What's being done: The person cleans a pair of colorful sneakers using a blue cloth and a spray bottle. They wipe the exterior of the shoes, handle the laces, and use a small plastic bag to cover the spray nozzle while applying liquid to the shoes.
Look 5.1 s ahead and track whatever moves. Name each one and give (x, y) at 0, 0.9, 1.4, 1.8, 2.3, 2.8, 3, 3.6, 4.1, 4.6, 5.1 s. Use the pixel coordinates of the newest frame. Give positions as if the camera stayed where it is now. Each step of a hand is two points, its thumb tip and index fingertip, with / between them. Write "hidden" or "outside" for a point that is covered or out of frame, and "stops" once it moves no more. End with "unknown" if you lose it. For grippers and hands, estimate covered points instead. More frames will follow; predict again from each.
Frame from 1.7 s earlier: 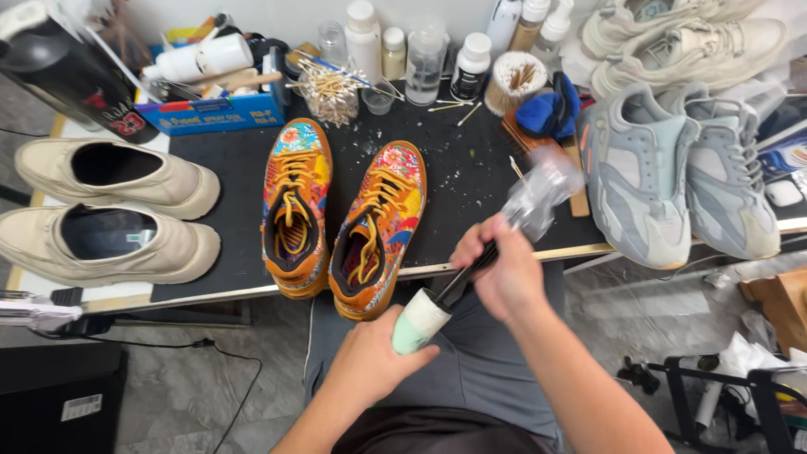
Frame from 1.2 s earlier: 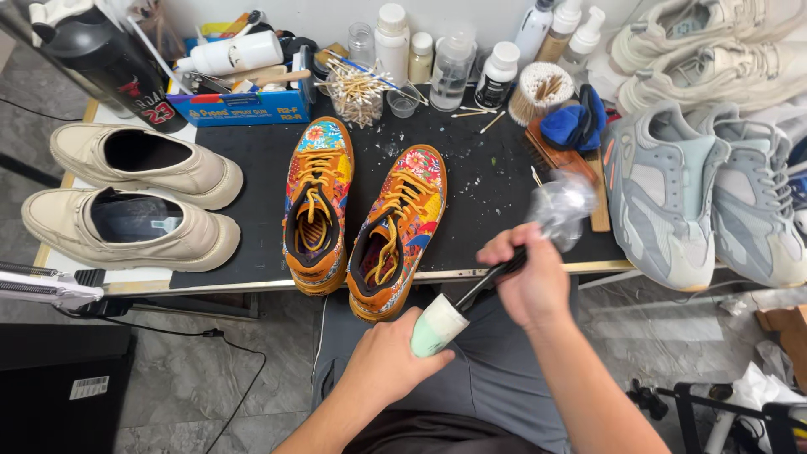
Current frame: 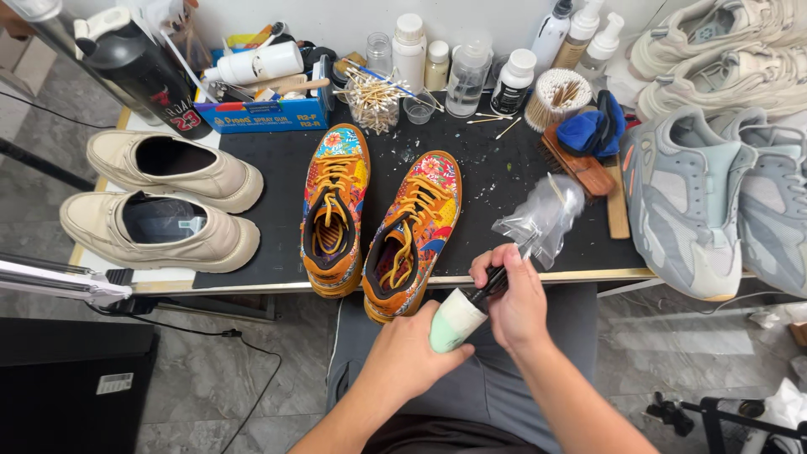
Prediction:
mint-green hand air pump with black nozzle: (458, 318) (445, 331) (435, 336) (265, 258) (285, 215) (295, 181) stops
clear inflatable plastic shoe-filler bag: (545, 217) (513, 212) (533, 208) (412, 289) (485, 254) (555, 229) (518, 270) (559, 218) (521, 235) (499, 212) (487, 214)
orange patterned sneaker with red floral toe: (414, 235) (414, 235) (414, 235) (414, 235) (414, 235) (438, 201) (436, 206) (452, 201) (446, 198) (442, 203) (444, 206)
left hand: (471, 347)/(442, 321) (470, 331)/(445, 297) (459, 332)/(432, 321) (281, 199)/(254, 211) (304, 181)/(275, 178) (458, 231)/(457, 223) (464, 237)/(466, 227) (407, 127)/(402, 124) (471, 205)/(459, 186) (467, 218)/(462, 206) (474, 216)/(469, 207)
right hand: (517, 242)/(500, 258) (504, 262)/(501, 222) (547, 220)/(528, 195) (428, 320)/(407, 273) (497, 279)/(475, 245) (570, 250)/(525, 234) (525, 291)/(500, 259) (558, 244)/(543, 206) (527, 229)/(537, 221) (485, 216)/(503, 193) (491, 214)/(497, 193)

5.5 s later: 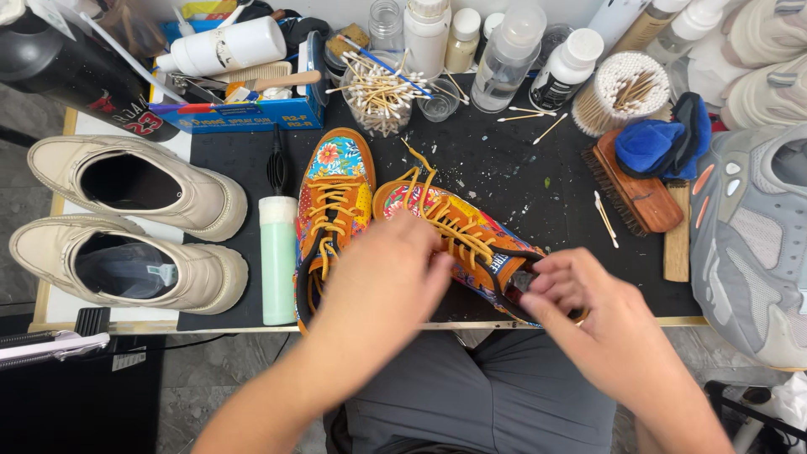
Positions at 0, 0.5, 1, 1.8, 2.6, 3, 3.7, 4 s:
orange patterned sneaker with red floral toe: (477, 250) (467, 243) (464, 244) (462, 244) (465, 241) (460, 247) (496, 237) (495, 231)
left hand: (442, 268)/(426, 251) (389, 246)/(404, 181) (394, 250)/(407, 180) (393, 250)/(407, 178) (395, 245)/(406, 173) (349, 225)/(354, 202) (500, 322)/(476, 255) (490, 302)/(488, 253)
right hand: (528, 301)/(542, 265) (527, 286)/(515, 234) (496, 256)/(488, 218) (507, 262)/(498, 231) (516, 274)/(507, 229) (504, 266)/(493, 218) (554, 250)/(549, 209) (553, 255)/(543, 202)

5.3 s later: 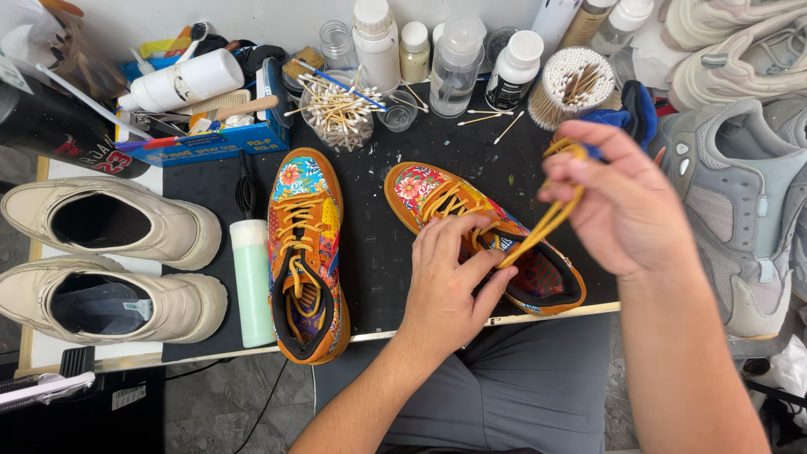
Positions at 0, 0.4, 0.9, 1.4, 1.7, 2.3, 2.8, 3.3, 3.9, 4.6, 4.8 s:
mint-green hand air pump with black nozzle: (251, 260) (251, 260) (251, 260) (251, 260) (251, 260) (251, 260) (251, 260) (251, 260) (251, 260) (454, 380) (463, 402)
clear inflatable plastic shoe-filler bag: (103, 306) (103, 306) (103, 306) (103, 306) (103, 306) (103, 306) (117, 312) (98, 318) (94, 395) (292, 450) (327, 445)
left hand: (513, 275)/(501, 256) (506, 273)/(502, 259) (523, 275)/(519, 263) (520, 330)/(520, 307) (528, 308)/(532, 294) (440, 343)/(440, 324) (151, 314)/(110, 309) (105, 315)/(101, 307) (106, 410)/(97, 404) (277, 388)/(288, 374) (334, 382)/(346, 377)
right hand: (580, 168)/(570, 134) (739, 159)/(768, 118) (542, 275)/(537, 263) (586, 285)/(556, 270) (563, 285)/(552, 268) (552, 295)/(543, 282) (457, 333)/(452, 329) (313, 383)/(275, 369) (230, 383)/(207, 337) (433, 451)/(465, 384) (434, 451)/(463, 377)

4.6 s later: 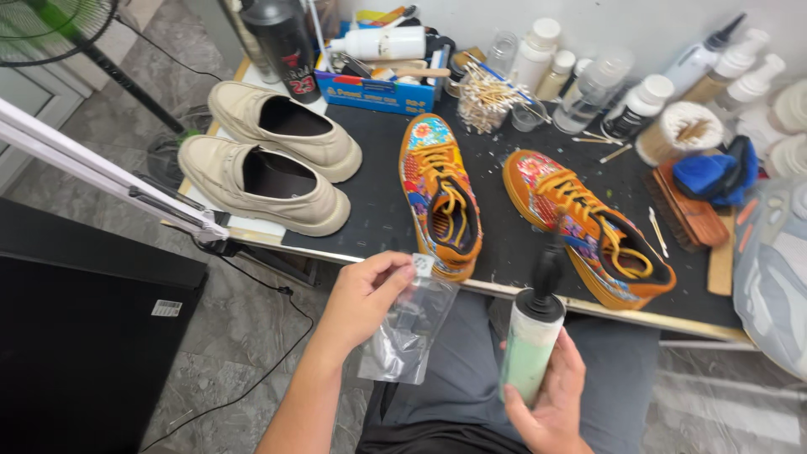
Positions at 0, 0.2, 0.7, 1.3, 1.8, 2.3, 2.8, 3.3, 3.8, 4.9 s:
mint-green hand air pump with black nozzle: (532, 334) (532, 360) (551, 392) (575, 402) (579, 390) (583, 393) (580, 389) (583, 401) (572, 399) (579, 408)
clear inflatable plastic shoe-filler bag: (406, 323) (439, 325) (493, 323) (529, 349) (544, 343) (569, 346) (532, 312) (563, 302) (628, 318) (640, 330)
left hand: (408, 271)/(413, 268) (459, 278)/(462, 283) (512, 302)/(506, 310) (545, 340)/(539, 330) (555, 344)/(566, 309) (564, 365)/(550, 318) (571, 356)/(567, 335) (561, 325)/(563, 318) (586, 311)/(589, 301) (614, 359)/(630, 346)
right hand: (505, 381)/(558, 322) (503, 385)/(550, 324) (542, 383)/(542, 340) (556, 356)/(559, 343) (568, 344)/(565, 342) (579, 351)/(574, 350) (576, 342)/(571, 344) (575, 347)/(575, 341) (588, 349)/(595, 308) (616, 356)/(620, 346)

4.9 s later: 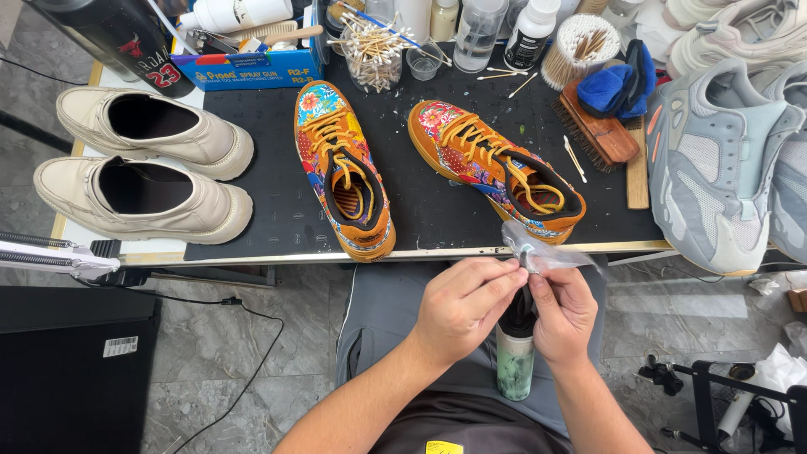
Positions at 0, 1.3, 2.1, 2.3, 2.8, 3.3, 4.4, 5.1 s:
mint-green hand air pump with black nozzle: (516, 338) (530, 343) (529, 344) (532, 346) (547, 346) (483, 294) (474, 293) (443, 288)
clear inflatable plastic shoe-filler bag: (542, 252) (554, 263) (544, 266) (553, 271) (617, 251) (775, 247) (649, 250) (712, 235)
left hand: (515, 287)/(523, 272) (541, 280)/(498, 242) (537, 282)/(501, 251) (544, 288)/(505, 258) (546, 329)/(531, 257) (465, 318)/(461, 288) (463, 309)/(445, 292) (434, 306)/(419, 284)
right hand: (536, 281)/(538, 271) (563, 281)/(563, 278) (561, 288)/(559, 284) (563, 292)/(560, 285) (585, 256)/(580, 291) (680, 228)/(655, 274) (573, 243)/(558, 274) (634, 221)/(611, 256)

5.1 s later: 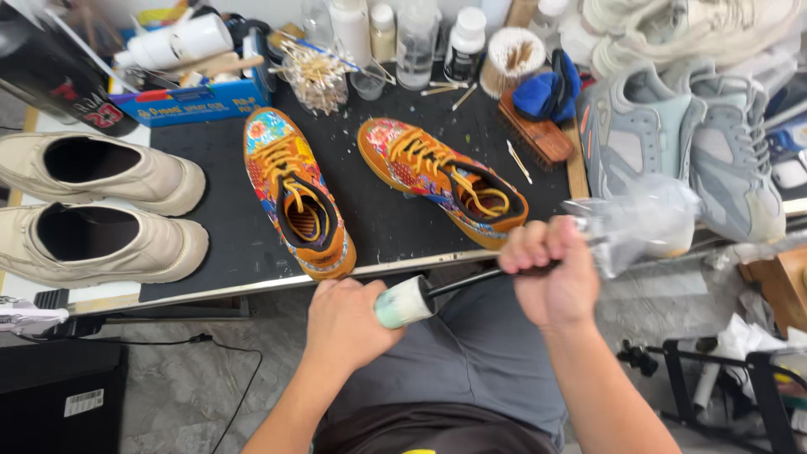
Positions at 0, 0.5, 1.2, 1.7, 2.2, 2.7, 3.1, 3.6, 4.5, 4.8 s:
mint-green hand air pump with black nozzle: (406, 303) (407, 316) (430, 310) (438, 314) (419, 319) (404, 330) (237, 281) (254, 225) (230, 200) (230, 200)
clear inflatable plastic shoe-filler bag: (636, 224) (606, 226) (580, 247) (546, 214) (528, 224) (524, 222) (467, 215) (413, 207) (387, 178) (395, 177)
left hand: (401, 321)/(384, 301) (408, 339)/(386, 320) (423, 326)/(407, 307) (475, 321)/(462, 275) (458, 313)/(437, 302) (436, 321)/(416, 310) (234, 225)/(219, 242) (250, 148)/(225, 162) (327, 235)/(322, 224) (328, 239)/(322, 225)
right hand: (570, 219)/(555, 254) (537, 236)/(529, 269) (512, 246)/(500, 277) (479, 263)/(459, 250) (539, 247)/(522, 218) (547, 234)/(524, 211) (483, 239)/(479, 200) (440, 206)/(431, 183) (411, 205)/(406, 159) (419, 204)/(415, 157)

